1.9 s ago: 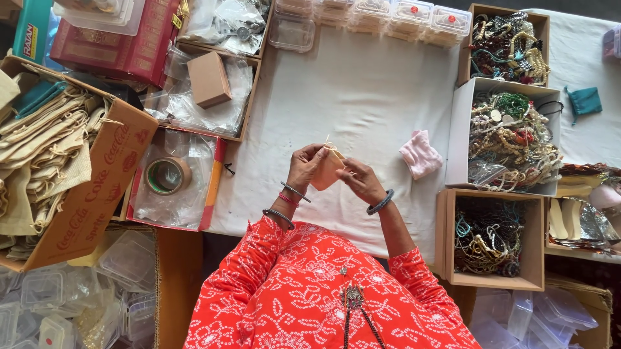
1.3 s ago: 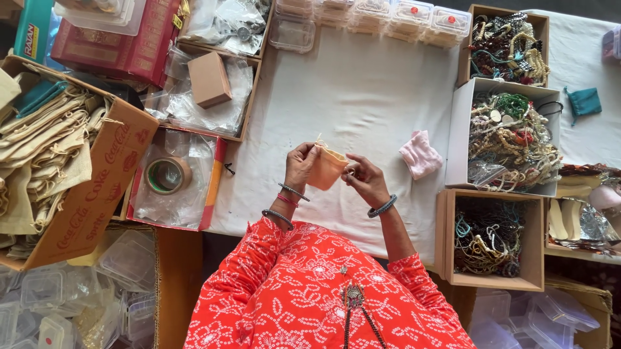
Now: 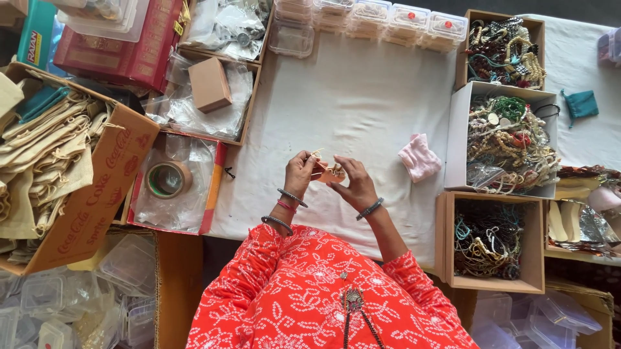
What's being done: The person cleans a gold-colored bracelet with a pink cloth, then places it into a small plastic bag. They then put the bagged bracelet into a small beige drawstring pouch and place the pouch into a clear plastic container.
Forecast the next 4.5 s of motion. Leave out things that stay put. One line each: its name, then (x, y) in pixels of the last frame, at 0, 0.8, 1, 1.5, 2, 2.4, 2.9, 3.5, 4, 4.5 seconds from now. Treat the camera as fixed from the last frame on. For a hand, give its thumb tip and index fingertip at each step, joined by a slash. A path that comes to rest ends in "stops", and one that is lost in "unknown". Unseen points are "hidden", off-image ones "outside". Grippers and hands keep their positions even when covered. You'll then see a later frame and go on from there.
small beige drawstring pouch: (327, 173) (329, 175) (340, 169) (378, 114) (356, 146) (378, 136) stops
clear plastic container with red sticker: hidden hidden hidden hidden hidden hidden outside outside outside (118, 259)
left hand: (314, 155)/(319, 159) (320, 167)/(325, 166) (312, 160)/(312, 160) (316, 173)/(306, 158) (318, 175)/(307, 158) (280, 181)/(280, 181) (100, 310)/(98, 309) (68, 316)/(55, 327) (94, 300)/(52, 306) (90, 275)/(87, 259)
right hand: (328, 184)/(335, 155) (345, 172)/(344, 169) (356, 165)/(355, 162) (396, 116)/(394, 114) (371, 146)/(370, 145) (385, 156)/(399, 149) (359, 153)/(366, 144) (367, 164)/(373, 156) (405, 185)/(410, 177) (393, 185)/(400, 174)

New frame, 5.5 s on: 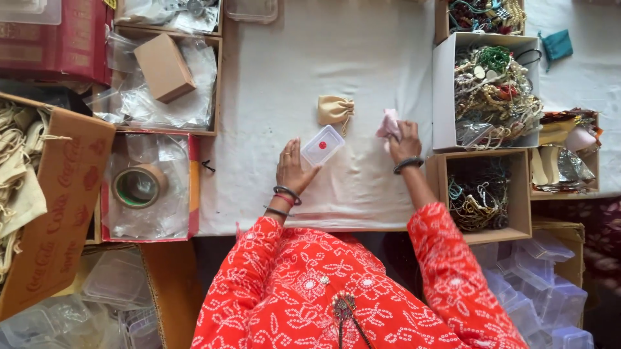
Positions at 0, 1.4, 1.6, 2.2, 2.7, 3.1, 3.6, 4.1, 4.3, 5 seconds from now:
pink cloth: (390, 127) (325, 154) (345, 163) (336, 171) (339, 140) (327, 158) (361, 136) (332, 168) (350, 153) (323, 145)
clear plastic container with red sticker: (322, 145) (344, 144) (338, 150) (339, 142) (330, 152) (342, 140) (348, 151) (313, 157) (311, 159) (318, 158)
left hand: (319, 163)/(297, 136) (327, 169)/(311, 143) (326, 169)/(310, 142) (318, 152)/(318, 144) (304, 145)/(317, 150) (300, 146)/(319, 142) (309, 150)/(319, 150) (281, 145)/(280, 130) (277, 143)/(297, 133) (312, 145)/(311, 134)
right hand: (389, 137)/(395, 121) (332, 158)/(329, 148) (346, 164)/(344, 154) (332, 171)/(330, 156) (331, 144)/(336, 127) (323, 161)/(328, 146) (369, 125)/(355, 121) (333, 152)/(332, 148) (345, 149)/(348, 141) (327, 138)/(322, 130)

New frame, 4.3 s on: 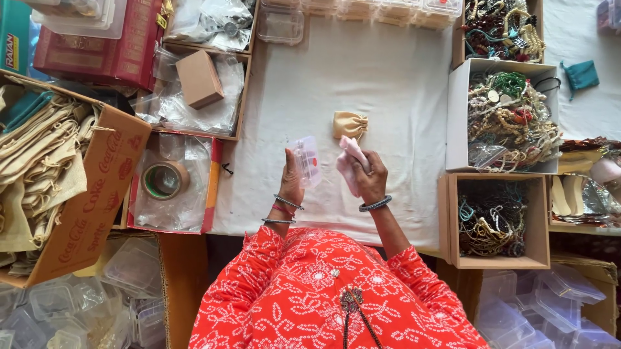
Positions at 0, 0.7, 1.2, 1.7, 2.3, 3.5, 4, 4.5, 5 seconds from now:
pink cloth: (350, 163) (324, 152) (340, 136) (320, 144) (329, 143) (396, 170) (396, 170) (388, 169) (370, 172)
clear plastic container with red sticker: (308, 161) (314, 158) (318, 153) (317, 152) (315, 151) (323, 143) (321, 164) stops
left hand: (287, 152)/(308, 146) (318, 155)/(320, 146) (301, 134)/(324, 138) (299, 132)/(323, 127) (292, 135)/(318, 133) (285, 139)/(304, 130) (304, 146)/(320, 149) (299, 149)/(309, 147) (298, 150)/(310, 149)
right hand: (350, 162)/(353, 154) (331, 149)/(327, 142) (339, 132)/(338, 123) (321, 148)/(319, 136) (328, 147)/(328, 136) (355, 139)/(348, 138) (351, 142)/(356, 133) (397, 165)/(425, 156) (379, 178)/(383, 173)

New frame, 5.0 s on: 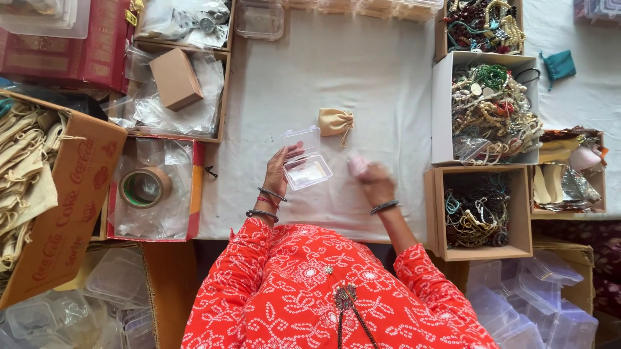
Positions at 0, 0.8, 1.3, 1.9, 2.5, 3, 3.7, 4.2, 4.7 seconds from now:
pink cloth: (358, 166) (348, 186) (314, 142) (308, 146) (318, 160) (305, 162) (308, 186) (309, 161) (311, 193)
clear plastic container with red sticker: (306, 159) (302, 160) (308, 160) (309, 152) (300, 142) (302, 140) (305, 140) (318, 137) (287, 140)
left hand: (285, 147)/(297, 144) (277, 145)/(295, 145) (297, 151)/(310, 144) (292, 148)/(305, 139) (295, 148)/(289, 130) (289, 145)/(298, 134) (290, 142)/(300, 132) (309, 138)/(310, 141) (272, 139)/(283, 131)
right hand: (368, 172)/(371, 166) (346, 199)/(343, 182) (310, 154)/(315, 140) (308, 152)/(307, 135) (315, 162)/(311, 154) (298, 175)/(296, 162) (300, 174)/(291, 162) (309, 181)/(304, 164) (313, 183)/(304, 175)

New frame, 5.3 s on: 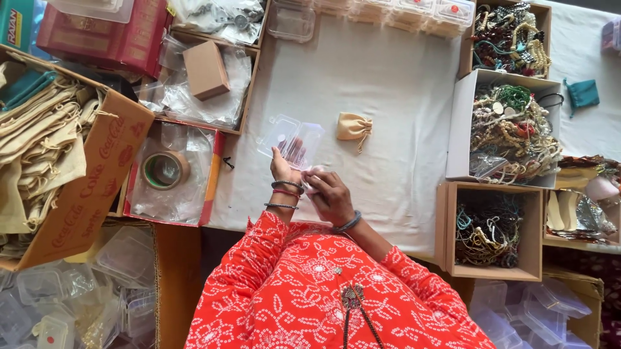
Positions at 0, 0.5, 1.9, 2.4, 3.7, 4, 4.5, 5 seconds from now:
pink cloth: (314, 184) (328, 188) (356, 167) (360, 149) (365, 159) (385, 175) (344, 162) (333, 153)
clear plastic container with red sticker: (293, 142) (297, 146) (323, 151) (322, 151) (336, 158) (327, 162) (329, 147) (326, 151)
left hand: (272, 147)/(286, 139) (276, 146)/(289, 139) (303, 140)/(313, 142) (316, 151)/(319, 152) (332, 166)/(338, 168) (323, 155)/(317, 154) (320, 150)/(330, 147) (311, 149)/(330, 144)
right hand: (318, 187)/(314, 171) (332, 183)/(329, 169) (361, 158)/(353, 148) (358, 146)/(361, 139) (371, 151)/(373, 140) (388, 164)/(393, 157) (341, 152)/(346, 142) (332, 151)/(332, 137)

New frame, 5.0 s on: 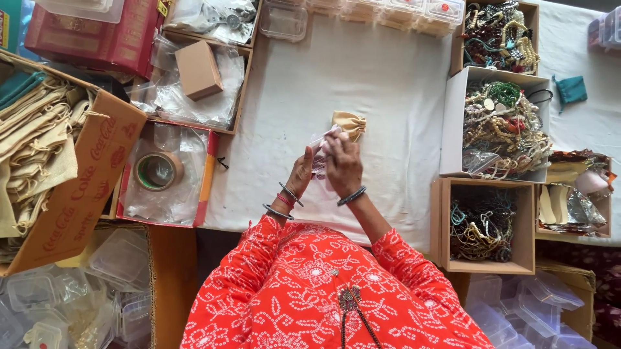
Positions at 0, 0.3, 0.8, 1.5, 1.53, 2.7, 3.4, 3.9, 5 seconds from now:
pink cloth: (328, 153) (315, 171) (344, 155) (336, 175) (343, 175) (320, 179) (323, 162) (320, 187) (393, 172)
clear plastic container with red sticker: (321, 151) (324, 151) (336, 145) (328, 143) (327, 142) (318, 138) (316, 143) (319, 142) (309, 152)
left hand: (306, 149)/(325, 144) (297, 145)/(320, 142) (334, 155)/(334, 141) (321, 147)/(324, 133) (319, 145)/(323, 131) (302, 140)/(314, 134) (303, 134)/(313, 133) (307, 138)/(317, 135) (287, 132)/(297, 135)
right hand: (328, 151)/(327, 137) (316, 178)/(309, 168) (351, 151)/(349, 136) (334, 171)/(331, 168) (340, 167)/(337, 164) (316, 176)/(316, 164) (312, 189)/(306, 176) (312, 188)/(312, 173) (357, 165)/(362, 156)

